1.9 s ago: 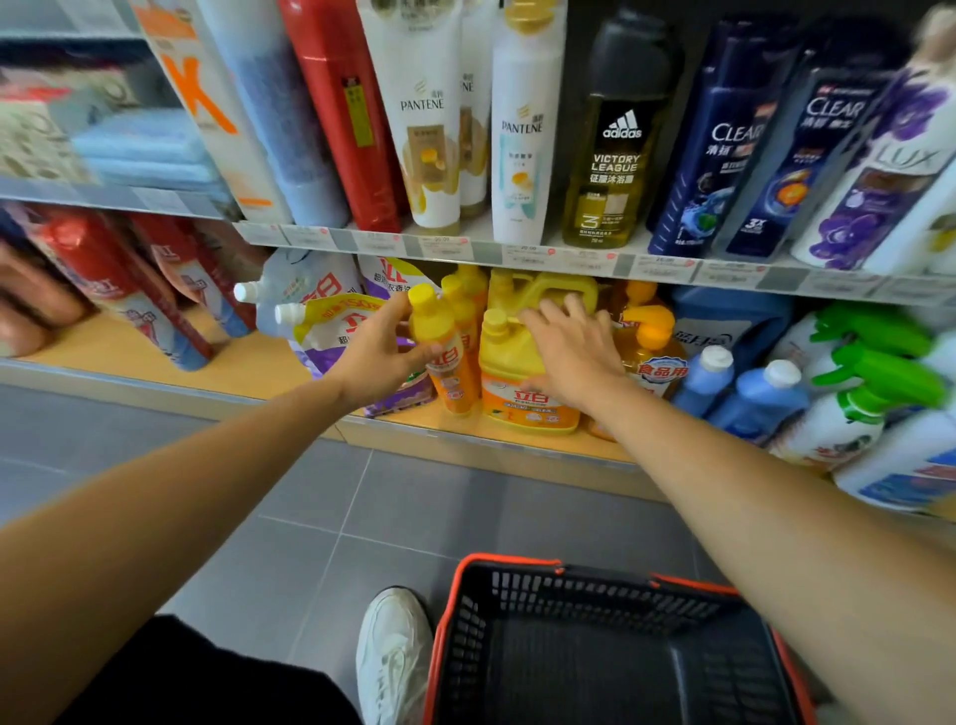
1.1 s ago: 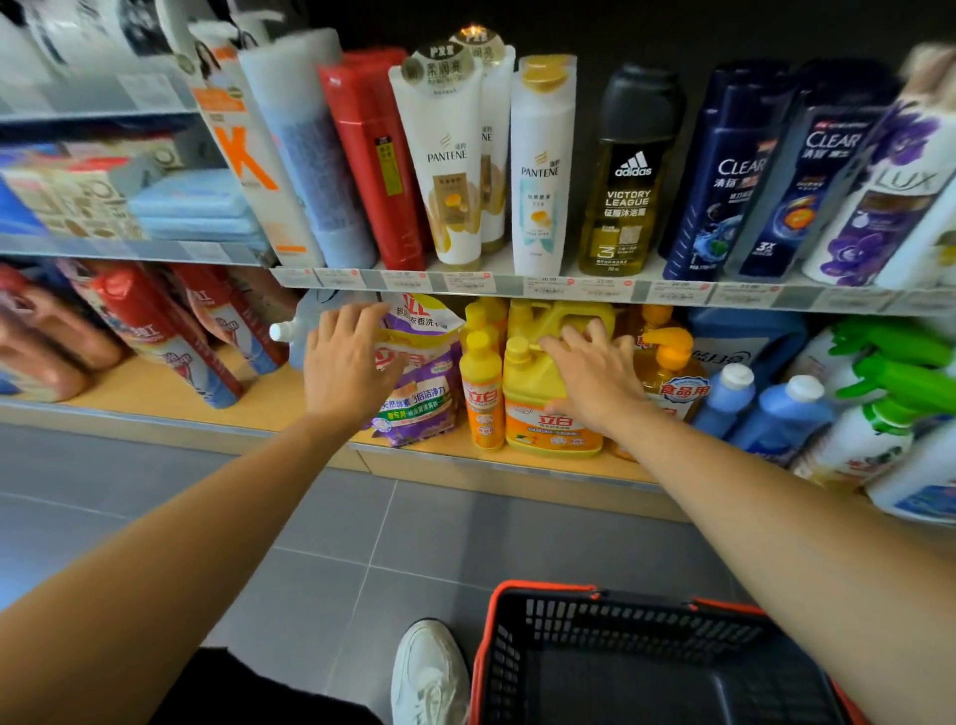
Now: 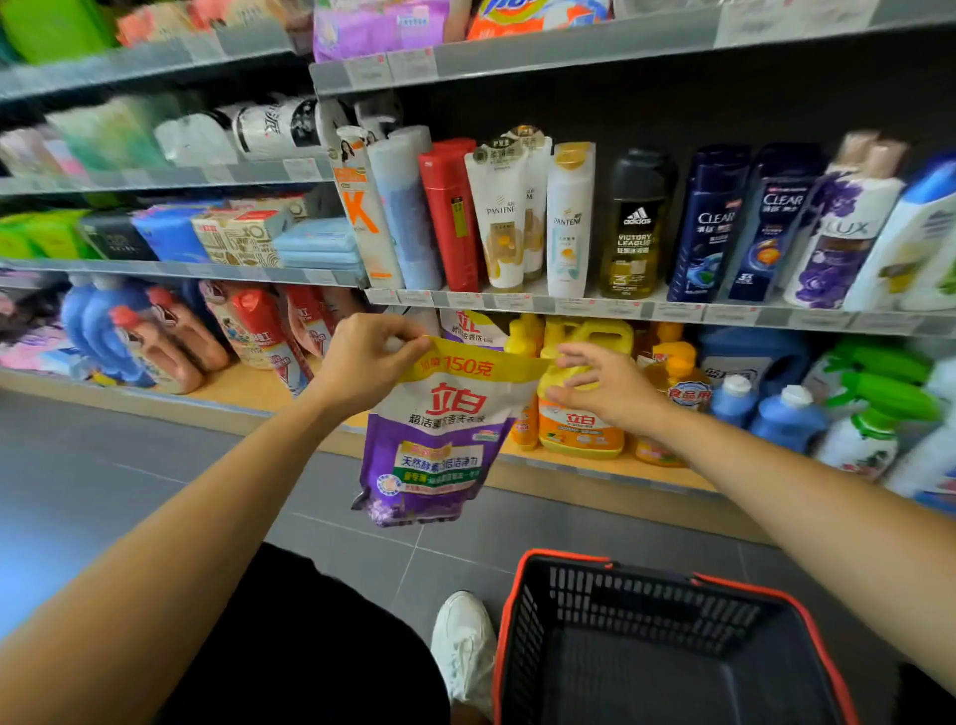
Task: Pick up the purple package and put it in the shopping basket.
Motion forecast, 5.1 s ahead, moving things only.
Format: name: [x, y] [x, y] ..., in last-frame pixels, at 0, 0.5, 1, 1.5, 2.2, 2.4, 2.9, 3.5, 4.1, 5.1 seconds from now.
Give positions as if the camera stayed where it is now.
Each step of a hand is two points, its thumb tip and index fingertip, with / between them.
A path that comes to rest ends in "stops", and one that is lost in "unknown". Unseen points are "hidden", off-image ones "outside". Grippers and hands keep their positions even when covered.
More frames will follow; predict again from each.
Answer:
purple detergent pouch with yellow top: [441, 431] [700, 500] [811, 468] [775, 469] [874, 518] [865, 522] [846, 502] [870, 460] [850, 459] [821, 508]
left hand: [427, 337]/[428, 346] [548, 344]/[553, 356] [648, 386]/[651, 373] [719, 415]/[713, 384] [717, 412]/[720, 403] [718, 402]/[716, 404] [686, 456]/[693, 417] [637, 456]/[637, 462] [677, 384]/[676, 387] [736, 437]/[744, 439]
right hand: [546, 393]/[553, 349] [693, 366]/[683, 405] [814, 348]/[823, 401] [736, 426]/[728, 387] [749, 427]/[784, 466] [739, 428]/[741, 448] [771, 405]/[759, 413] [870, 360]/[852, 368] [822, 448]/[814, 442] [770, 412]/[754, 405]

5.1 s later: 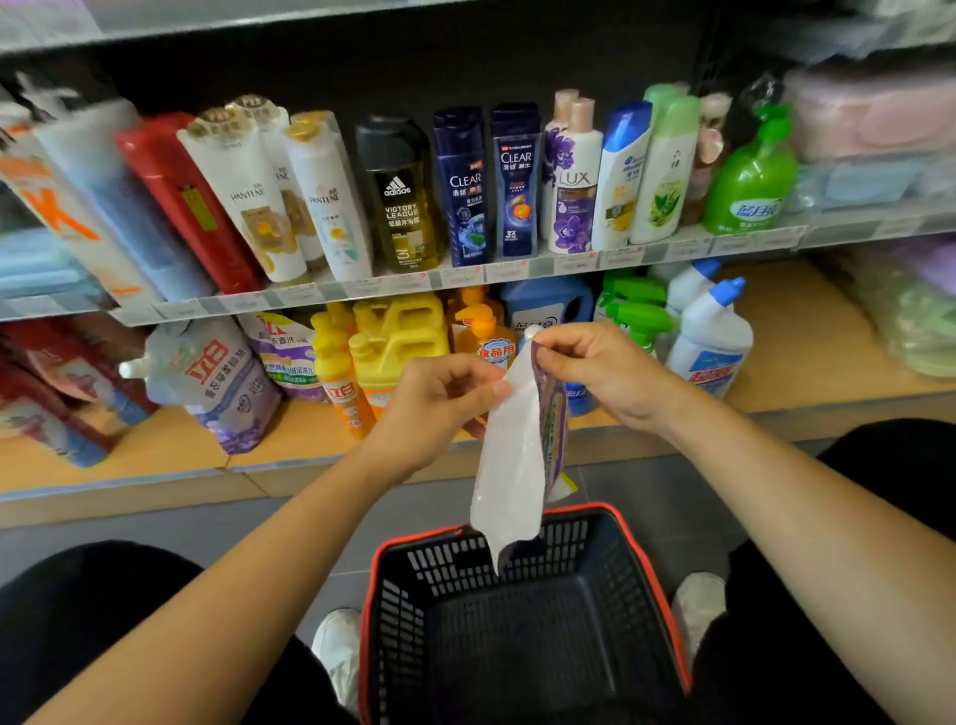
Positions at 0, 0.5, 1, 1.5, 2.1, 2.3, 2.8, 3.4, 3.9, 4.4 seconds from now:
purple detergent pouch with yellow top: [523, 441] [514, 455] [540, 434] [544, 409] [553, 384] [550, 386] [547, 402] [537, 412] [549, 387] [484, 461]
left hand: [504, 386]/[510, 386] [523, 398]/[512, 406] [511, 491]/[523, 389] [538, 470]/[529, 367] [481, 467]/[478, 462] [476, 435]/[452, 426] [517, 488]/[500, 452] [489, 495]/[502, 452] [473, 444]/[471, 417] [483, 393]/[487, 390]
right hand: [533, 355]/[514, 353] [529, 363]/[515, 367] [545, 339]/[529, 338] [552, 327]/[538, 322] [588, 295]/[574, 285] [581, 299]/[567, 287] [568, 310]/[552, 301] [560, 318]/[546, 311] [583, 300]/[576, 291] [522, 394]/[518, 347]

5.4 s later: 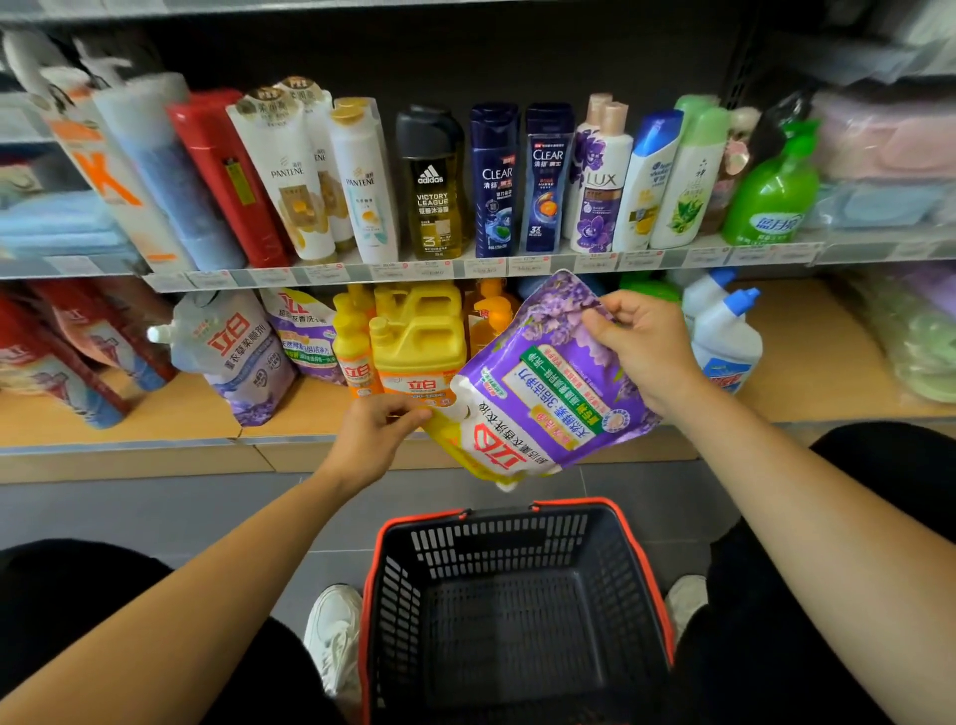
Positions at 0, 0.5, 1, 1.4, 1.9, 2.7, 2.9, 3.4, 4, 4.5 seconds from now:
purple detergent pouch with yellow top: [541, 389] [355, 471] [332, 507] [352, 512] stops
purple detergent pouch with yellow top: [305, 332] [305, 332] [305, 332] [305, 332] [298, 320] [272, 366] [256, 390] [324, 440] [472, 378] [503, 378]
left hand: [425, 412]/[431, 418] [356, 414]/[342, 427] [337, 433]/[326, 446] [338, 391]/[341, 404] [325, 298]/[324, 313] [230, 327]/[226, 359] [218, 332]/[213, 362] [283, 341]/[293, 367] [369, 356]/[342, 332] [454, 332]/[456, 350]
right hand: [584, 317]/[584, 319] [477, 398]/[481, 371] [400, 365]/[404, 311] [401, 372]/[405, 320] [402, 369]/[406, 319] [407, 368]/[403, 316] [411, 363]/[402, 313] [308, 432]/[329, 408] [505, 342]/[508, 364] [566, 343]/[574, 326]

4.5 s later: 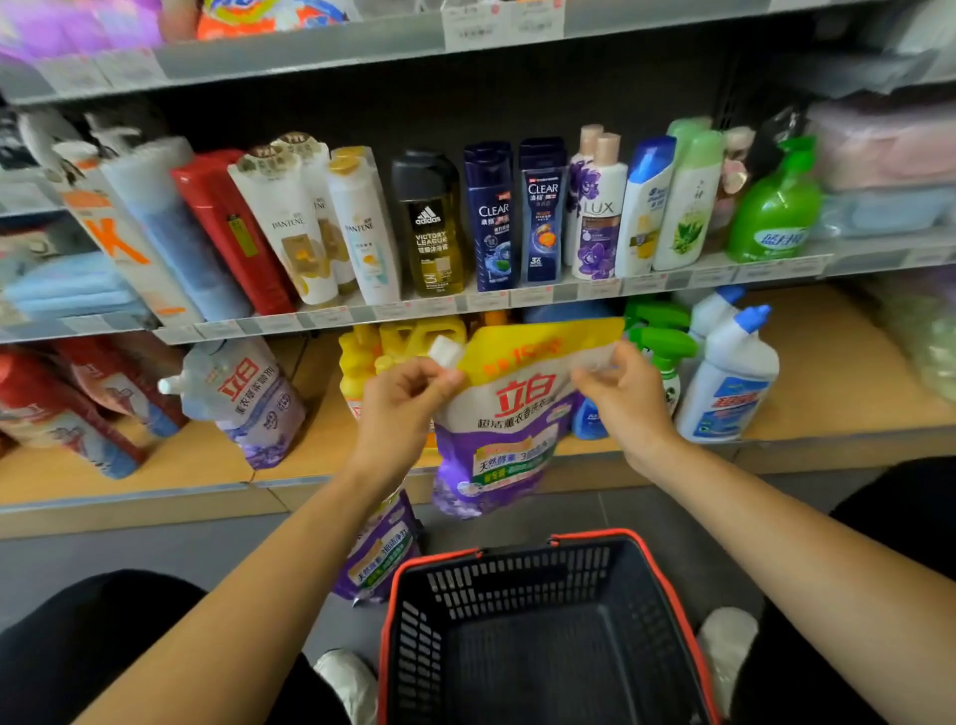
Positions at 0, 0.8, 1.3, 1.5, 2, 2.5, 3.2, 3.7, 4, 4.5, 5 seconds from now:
purple detergent pouch with yellow top: [511, 416] [557, 478] [538, 512] [540, 510] [550, 466] [567, 425] [479, 457] [524, 492] [503, 489] [505, 508] [537, 470]
left hand: [458, 372]/[460, 392] [491, 428]/[500, 403] [499, 432]/[500, 430] [482, 443]/[496, 426] [458, 432]/[459, 417] [471, 489]/[465, 490] [458, 403]/[454, 403] [501, 432]/[497, 422] [494, 447]/[495, 423] [509, 444]/[505, 444] [483, 508]/[514, 418]
right hand: [574, 374]/[580, 356] [517, 414]/[521, 424] [513, 434]/[507, 440] [516, 431]/[510, 436] [541, 390]/[530, 387] [591, 335]/[577, 329] [550, 388]/[544, 365] [517, 409]/[504, 403] [532, 412]/[515, 390] [529, 412]/[509, 394] [551, 377]/[536, 376]

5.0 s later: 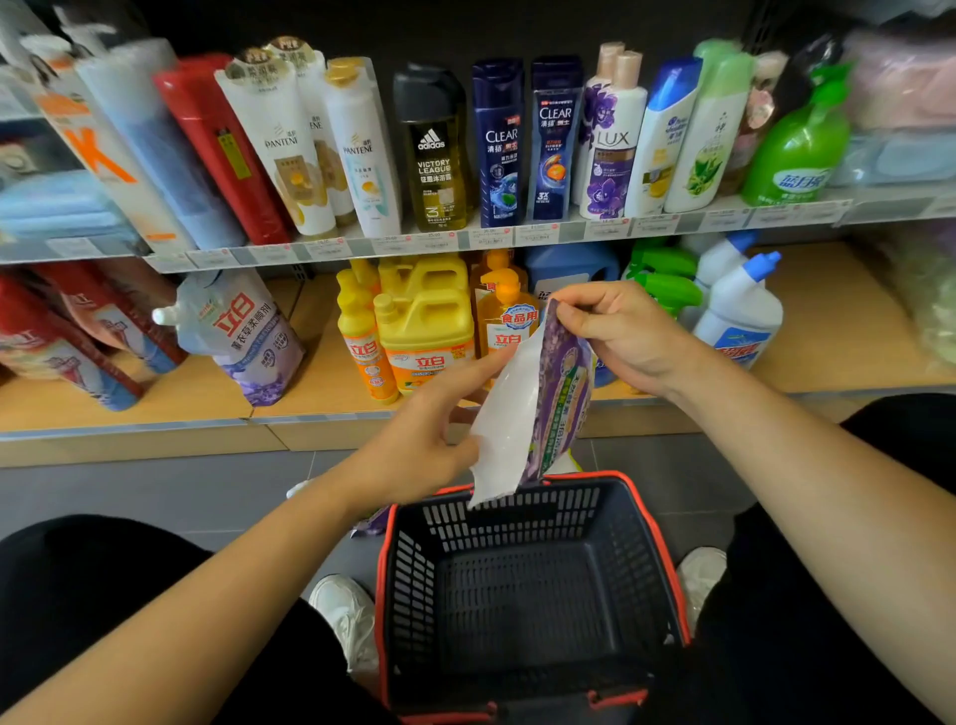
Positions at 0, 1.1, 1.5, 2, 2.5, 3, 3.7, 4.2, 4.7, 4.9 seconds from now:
purple detergent pouch with yellow top: [535, 404] [553, 360] [544, 372] [473, 460] [510, 427] [528, 363] [312, 376] [253, 375] [267, 370] [266, 367]
left hand: [480, 438]/[515, 351] [481, 405]/[464, 397] [466, 404]/[476, 404] [462, 389]/[467, 392] [467, 385]/[485, 375] [429, 438]/[431, 448] [246, 295]/[248, 306] [200, 290]/[200, 301] [208, 406]/[198, 384] [198, 384]/[191, 379]
right hand: [554, 313]/[539, 311] [586, 272]/[574, 260] [594, 278]/[580, 272] [479, 420]/[471, 394] [520, 344]/[517, 339] [559, 272]/[558, 265] [417, 354]/[419, 352] [244, 324]/[258, 328] [274, 309]/[281, 318] [290, 302]/[288, 307]

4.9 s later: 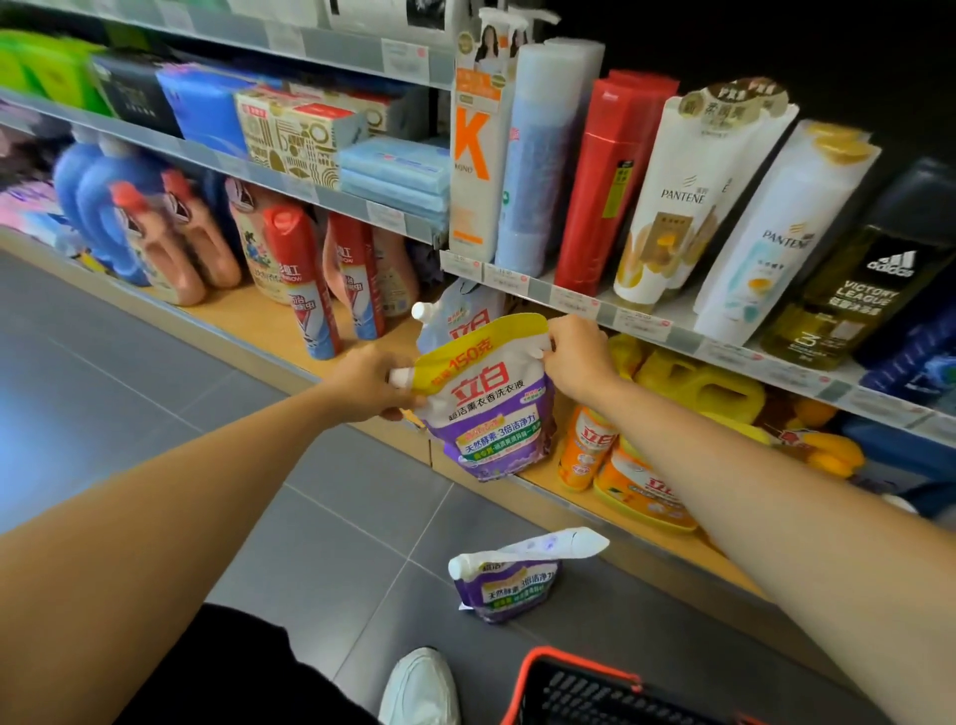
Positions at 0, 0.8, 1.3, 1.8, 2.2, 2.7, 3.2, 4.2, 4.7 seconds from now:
purple detergent pouch with yellow top: [511, 578] [511, 578] [503, 576] [518, 546] [502, 426] [515, 402] [533, 390] [522, 396] [522, 408]
purple detergent pouch with yellow top: [482, 401] [505, 400] [545, 320] stops
pale grey and lavender softener pouch: [463, 312] [463, 312] [463, 312] [463, 312] [463, 312] [463, 312] [463, 312] [420, 368] [405, 415]
left hand: [426, 399]/[419, 387] [455, 357]/[442, 319] [479, 573]/[466, 541] [469, 481]/[466, 473] [492, 489]/[451, 437] [523, 457]/[465, 403] [534, 442]/[485, 389] [391, 312]/[392, 333] [374, 326]/[364, 352]
right hand: [550, 353]/[549, 359] [566, 383]/[560, 343] [540, 574]/[538, 529] [524, 497]/[526, 503] [503, 363]/[507, 376] [516, 331]/[517, 341] [530, 333]/[535, 341] [564, 401]/[567, 338] [553, 399]/[562, 344]

